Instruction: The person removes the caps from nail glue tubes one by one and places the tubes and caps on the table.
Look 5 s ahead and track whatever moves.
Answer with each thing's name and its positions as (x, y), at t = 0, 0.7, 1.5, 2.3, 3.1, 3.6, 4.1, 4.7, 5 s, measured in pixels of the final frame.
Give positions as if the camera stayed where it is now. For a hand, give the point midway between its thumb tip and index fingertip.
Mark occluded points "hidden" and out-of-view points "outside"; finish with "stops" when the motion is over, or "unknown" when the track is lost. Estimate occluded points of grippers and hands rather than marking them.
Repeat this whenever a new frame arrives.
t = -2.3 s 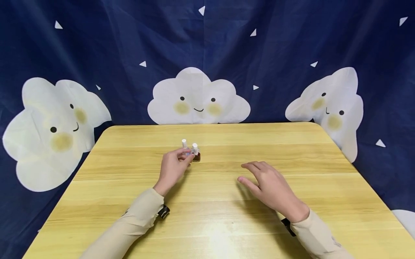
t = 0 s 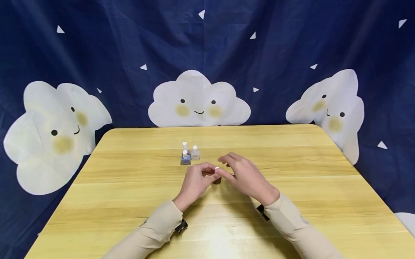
left hand: (219, 174) (220, 176) (217, 182) (217, 183) stops
right hand: (216, 167) (215, 173) (214, 174) (215, 177) stops

